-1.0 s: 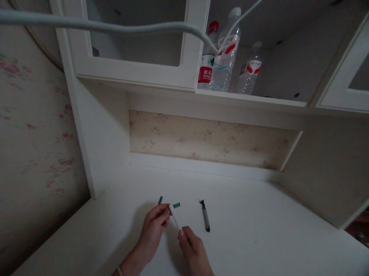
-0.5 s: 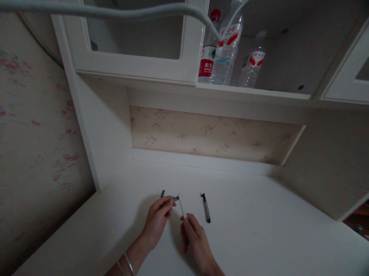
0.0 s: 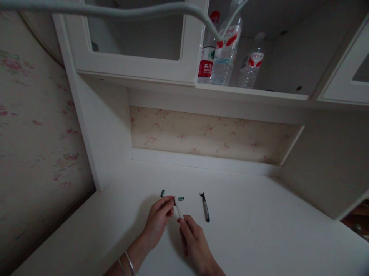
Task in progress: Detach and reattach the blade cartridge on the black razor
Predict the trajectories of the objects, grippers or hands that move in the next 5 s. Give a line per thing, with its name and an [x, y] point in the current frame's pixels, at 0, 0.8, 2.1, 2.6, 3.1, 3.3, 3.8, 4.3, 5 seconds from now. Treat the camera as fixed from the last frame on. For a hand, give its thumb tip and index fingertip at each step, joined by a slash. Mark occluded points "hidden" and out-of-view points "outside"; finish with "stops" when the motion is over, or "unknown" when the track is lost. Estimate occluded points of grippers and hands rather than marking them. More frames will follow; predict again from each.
white toothbrush: [182, 219] [180, 219] [182, 219] [188, 215] [188, 214] [181, 219] [185, 216] [189, 214] [214, 202]
right hand: [182, 218]/[179, 226] [182, 219]/[177, 228] [183, 217]/[177, 225] [186, 215]/[181, 221] [187, 215]/[181, 222] [183, 219]/[177, 226] [185, 217]/[180, 224] [186, 215]/[181, 223] [213, 201]/[209, 198]

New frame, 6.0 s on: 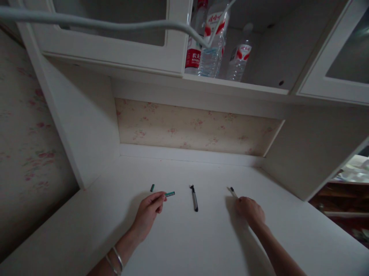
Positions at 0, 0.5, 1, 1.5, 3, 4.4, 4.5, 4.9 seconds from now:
green blade cartridge: [170, 194] [170, 194] [175, 201] [175, 205] hidden hidden hidden hidden
left hand: [165, 197]/[167, 194] [166, 197]/[168, 194] [171, 202]/[173, 200] [174, 206]/[176, 209] [179, 223]/[182, 224] stops
right hand: [240, 202]/[239, 205] [239, 200]/[239, 204] [187, 209]/[184, 197] [180, 209]/[176, 206] [244, 206]/[242, 204] [244, 200]/[247, 205] stops

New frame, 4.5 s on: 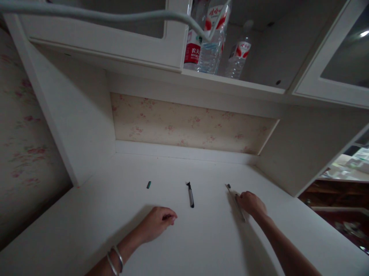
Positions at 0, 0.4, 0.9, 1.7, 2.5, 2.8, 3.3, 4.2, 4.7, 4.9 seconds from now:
black razor handle: [191, 195] [191, 195] [191, 195] [180, 190] [151, 216] [156, 215] [157, 209] [166, 207] [165, 210] [164, 211]
green blade cartridge: [149, 185] [149, 185] [149, 185] hidden [158, 183] [157, 183] [158, 184] [163, 191] stops
left hand: [175, 218]/[177, 223] [175, 218]/[177, 221] [152, 190]/[156, 181] [150, 187]/[152, 182] [153, 184]/[158, 179] [153, 184]/[157, 180] [153, 185]/[157, 181] [158, 193]/[163, 187] stops
right hand: [238, 196]/[241, 201] [238, 195]/[241, 200] [202, 192]/[201, 193] [181, 184]/[178, 184] [165, 196]/[161, 203] [166, 195]/[160, 204] [165, 196]/[161, 201] [168, 194]/[165, 205] stops

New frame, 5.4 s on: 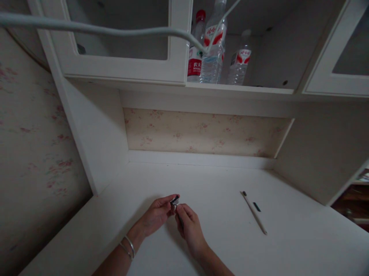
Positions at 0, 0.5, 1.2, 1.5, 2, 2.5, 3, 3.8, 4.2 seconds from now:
right hand: [178, 204]/[175, 215] [178, 205]/[174, 215] [178, 204]/[175, 216] [179, 204]/[176, 216] [179, 203]/[176, 215] [177, 208]/[175, 222] [175, 209]/[172, 221] [176, 208]/[171, 218] [176, 208]/[174, 222]

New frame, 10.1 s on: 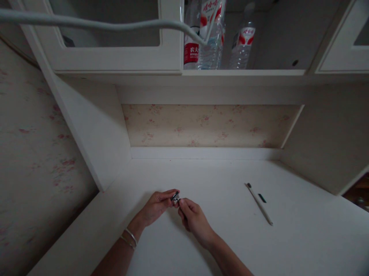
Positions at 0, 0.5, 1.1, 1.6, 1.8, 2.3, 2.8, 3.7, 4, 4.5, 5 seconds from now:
black razor handle: [183, 212] [183, 210] [184, 215] [185, 215] [186, 217] [184, 216] [184, 204] [179, 211] [189, 204] [247, 191] [249, 195]
green blade cartridge: [175, 196] [175, 196] [176, 196] [175, 197] [175, 197] [174, 198] [174, 192] [177, 191] [187, 184] [240, 181] [243, 186]
left hand: [171, 202]/[177, 194] [171, 199]/[176, 193] [171, 201]/[176, 194] [172, 201]/[176, 194] [171, 202]/[175, 194] [171, 203]/[177, 197] [171, 196]/[174, 189] [176, 194]/[177, 192] [180, 201]/[179, 185] [188, 217]/[192, 209] [188, 217]/[192, 212]
right hand: [181, 199]/[176, 208] [181, 199]/[177, 209] [180, 199]/[180, 212] [180, 199]/[179, 211] [180, 200]/[179, 211] [181, 200]/[175, 211] [177, 203]/[176, 203] [176, 205]/[174, 198] [188, 199]/[185, 190] [247, 193]/[245, 190] [251, 197]/[248, 190]

